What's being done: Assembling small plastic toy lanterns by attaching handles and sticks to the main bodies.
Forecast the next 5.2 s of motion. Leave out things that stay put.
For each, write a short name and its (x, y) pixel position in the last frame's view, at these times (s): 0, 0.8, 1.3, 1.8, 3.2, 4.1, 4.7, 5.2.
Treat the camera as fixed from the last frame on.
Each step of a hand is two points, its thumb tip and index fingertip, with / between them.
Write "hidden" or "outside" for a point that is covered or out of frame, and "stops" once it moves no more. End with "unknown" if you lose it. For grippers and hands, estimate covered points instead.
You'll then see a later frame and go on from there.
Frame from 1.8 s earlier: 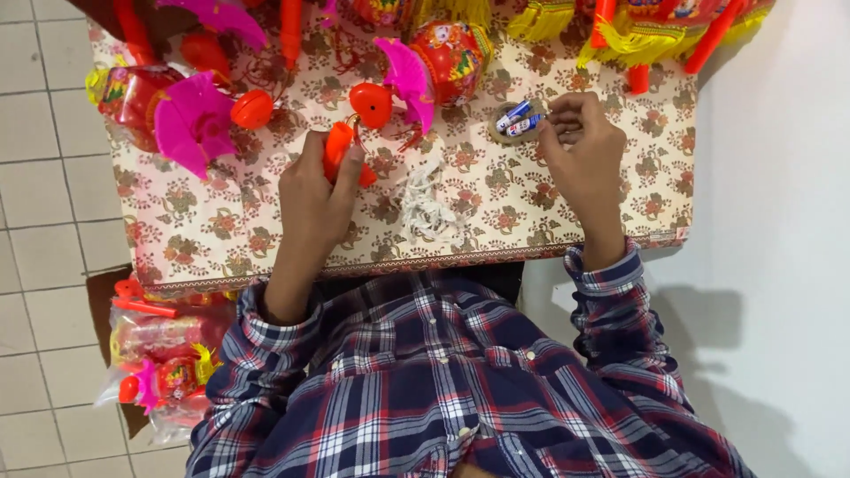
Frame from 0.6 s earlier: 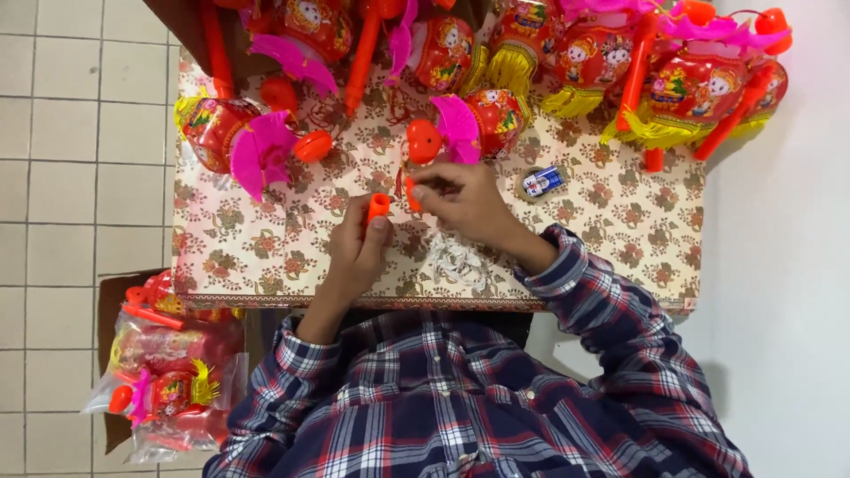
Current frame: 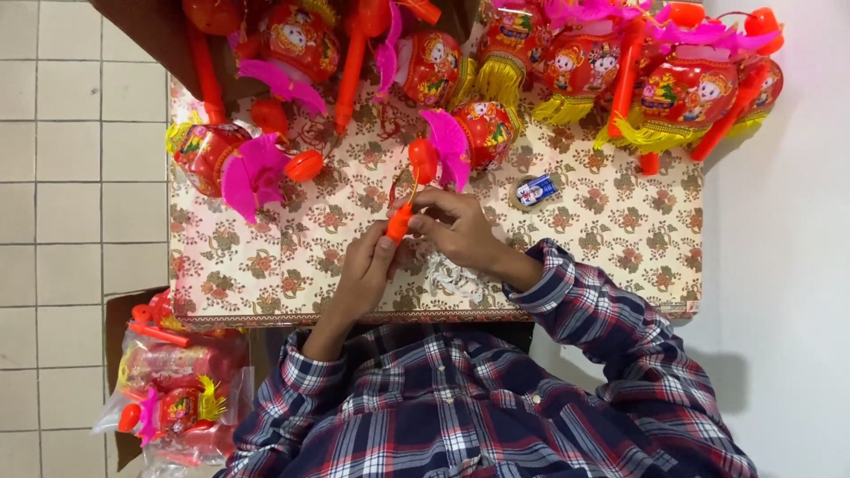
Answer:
red toy lantern with pink top: (473, 138) (473, 138) (473, 138) (473, 138) (473, 138) (473, 138) (439, 174) (409, 187)
orange lantern handle tube: (396, 228) (395, 226) (396, 244) (402, 247) (405, 232) (398, 230) (332, 233) (329, 193)
left hand: (384, 236)/(409, 243) (416, 241)/(416, 221) (421, 249)/(404, 223) (407, 236)/(408, 219) (430, 253)/(416, 235) (414, 246)/(410, 226) (361, 237)/(350, 232) (400, 223)/(313, 170)
right hand: (405, 215)/(400, 206) (397, 230)/(404, 209) (398, 217)/(397, 199) (406, 207)/(400, 186) (407, 217)/(408, 196) (403, 228)/(414, 204) (479, 145)/(472, 149) (450, 176)/(430, 158)

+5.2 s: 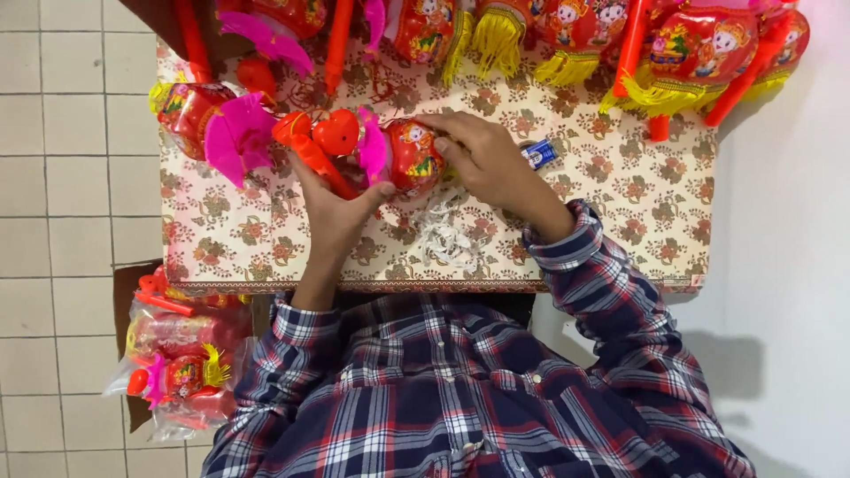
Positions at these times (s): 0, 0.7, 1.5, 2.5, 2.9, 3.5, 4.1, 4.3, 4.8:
red toy lantern with pink top: (402, 155) (401, 161) (421, 196) (421, 189) (432, 188) (448, 210) (438, 208) (441, 209) (429, 182)
orange lantern handle tube: (316, 159) (331, 190) (383, 209) (383, 192) (386, 193) (430, 243) (411, 215) (420, 228) (398, 199)
white wad of cotton threads: (446, 235) (445, 237) (441, 179) (432, 174) (466, 187) (454, 156) (454, 194) (462, 173) (469, 133)
left hand: (390, 191)/(301, 135) (395, 214)/(323, 140) (439, 243)/(392, 143) (441, 219)/(389, 137) (445, 224)/(392, 136) (448, 251)/(459, 195) (464, 251)/(427, 159) (450, 254)/(440, 179) (442, 219)/(402, 149)
right hand: (439, 140)/(420, 121) (431, 245)/(435, 224) (437, 186)/(438, 159) (431, 181)/(421, 135) (464, 204)/(467, 146) (459, 164)/(471, 183) (458, 207)/(451, 178) (466, 177)/(454, 172) (473, 132)/(453, 129)

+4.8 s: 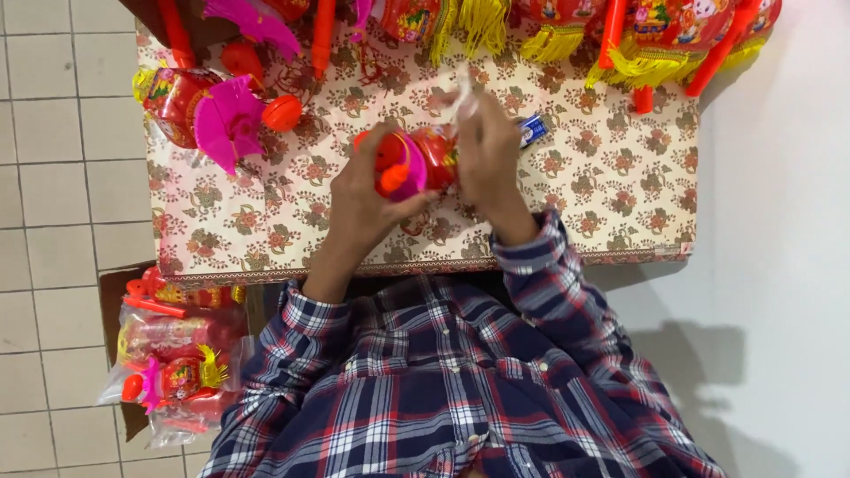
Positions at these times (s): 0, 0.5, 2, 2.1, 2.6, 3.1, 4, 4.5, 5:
red toy lantern with pink top: (422, 162) (394, 139) (452, 137) (455, 151) (451, 168) (403, 141) (547, 106) hidden hidden
orange lantern handle tube: (393, 178) (369, 139) (437, 228) (442, 233) (419, 234) (385, 216) (380, 170) hidden hidden
white wad of cotton threads: (462, 104) (422, 127) (533, 143) (529, 168) (446, 126) (527, 144) (461, 169) (419, 185) (419, 185)
left hand: (438, 196)/(395, 127) (416, 140)/(366, 102) (379, 137)/(433, 117) (380, 155)/(427, 124) (396, 173)/(403, 131) (359, 153)/(340, 115) (413, 200)/(390, 85) (461, 106)/(453, 55) (464, 151)/(470, 131)
right hand: (465, 105)/(445, 105) (427, 157)/(417, 115) (529, 127)/(518, 120) (543, 120)/(523, 118) (490, 167)/(477, 124) (556, 107)/(524, 109) (533, 165)/(580, 57) (608, 19)/outside unknown

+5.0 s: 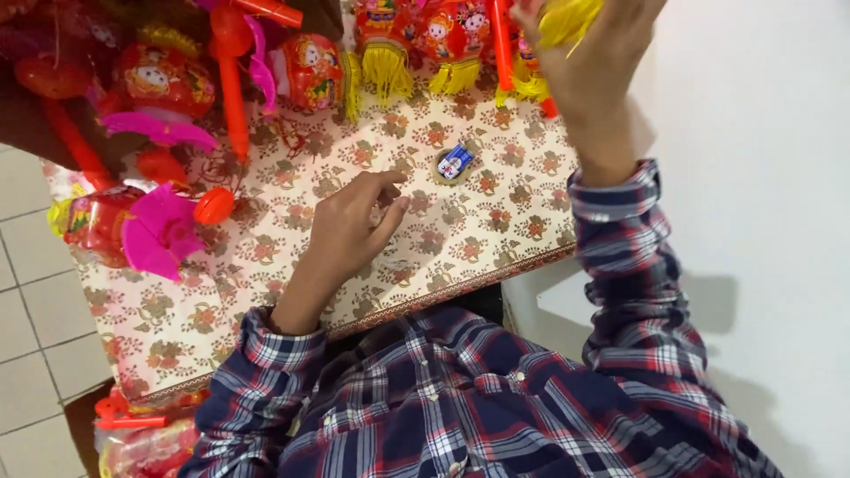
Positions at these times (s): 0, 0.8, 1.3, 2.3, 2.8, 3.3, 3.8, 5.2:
red toy lantern with pink top: hidden (503, 24) (506, 39) (478, 37) (465, 53) (458, 61) (458, 72) (458, 72)
left hand: (404, 199)/(404, 177) (268, 232)/(279, 239) (129, 249)/(43, 241) (167, 237)/(84, 226) (167, 237)/(84, 227) (169, 236)/(88, 226) (171, 237)/(92, 227) (199, 243)/(101, 234)

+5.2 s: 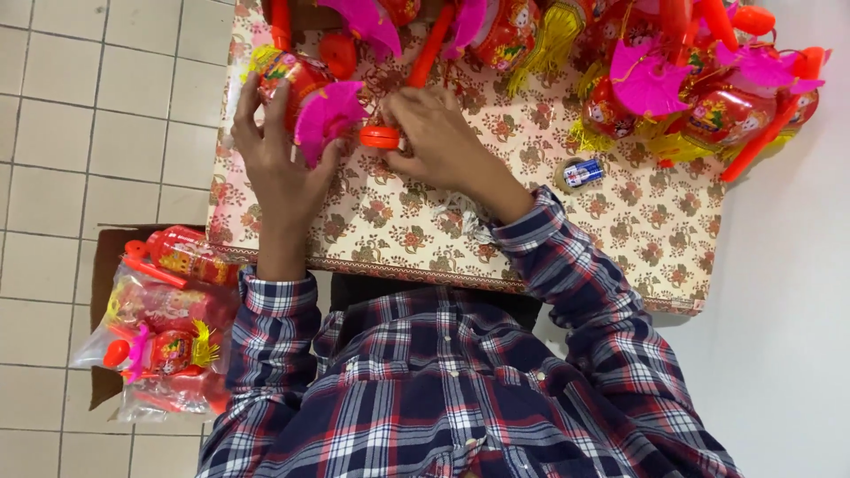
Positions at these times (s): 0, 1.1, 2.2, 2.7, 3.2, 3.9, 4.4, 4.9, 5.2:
red toy lantern with pink top: (308, 100) (312, 92) (376, 108) stops
orange lantern handle tube: hidden (480, 166) (554, 149) (520, 135) (517, 131) (507, 130) (503, 133) (520, 140) (510, 154)
left hand: (340, 133)/(284, 82) (323, 121)/(272, 84) (521, 133)/(532, 116) (500, 135)/(484, 127) (499, 132)/(491, 115) (493, 125)/(472, 119) (501, 130)/(479, 125) (500, 162)/(513, 117) (515, 163)/(524, 142)
right hand: (385, 160)/(389, 131) (460, 85)/(453, 72) (541, 139)/(523, 103) (509, 143)/(514, 121) (514, 134)/(513, 118) (501, 134)/(510, 116) (509, 137)/(499, 113) (506, 148)/(525, 127) (568, 169)/(573, 140)

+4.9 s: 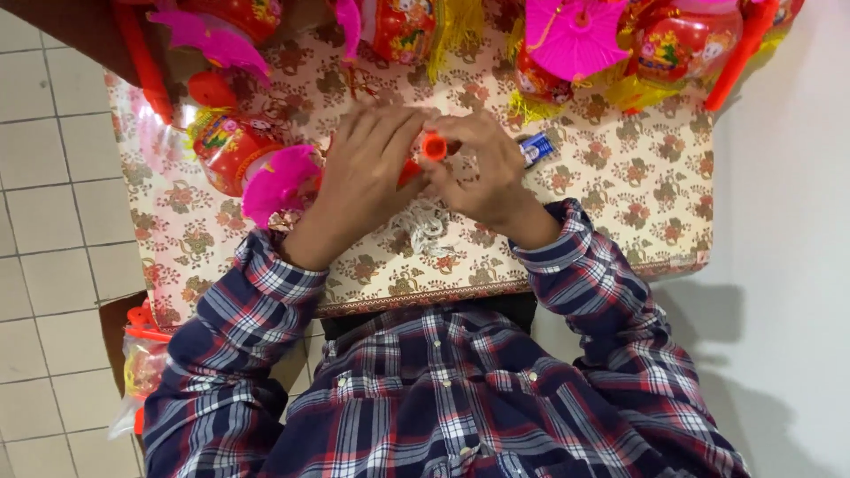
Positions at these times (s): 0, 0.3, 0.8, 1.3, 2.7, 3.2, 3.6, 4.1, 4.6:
orange lantern handle tube: (433, 147) (429, 163) (442, 171) (445, 178) (456, 157) (481, 142) (478, 119) (466, 122) (473, 139)
blue and white battery: (537, 153) (540, 152) (547, 150) (499, 182) (468, 145) (477, 126) (458, 112) hidden hidden
blue and white battery: (533, 145) (533, 145) (535, 144) (475, 174) hidden hidden hidden hidden hidden
left hand: (429, 168)/(423, 120) (438, 170)/(441, 145) (451, 183)/(453, 157) (455, 196)/(459, 166) (447, 184)/(459, 117) (443, 150)/(427, 116) (453, 125)/(448, 94) (446, 132)/(439, 109) (443, 145)/(446, 125)
right hand: (420, 161)/(435, 131) (483, 177)/(487, 137) (531, 141)/(542, 128) (488, 187)/(497, 170) (437, 183)/(442, 156) (477, 155)/(468, 141) (480, 129)/(470, 113) (460, 134)/(468, 102) (468, 135)/(468, 119)

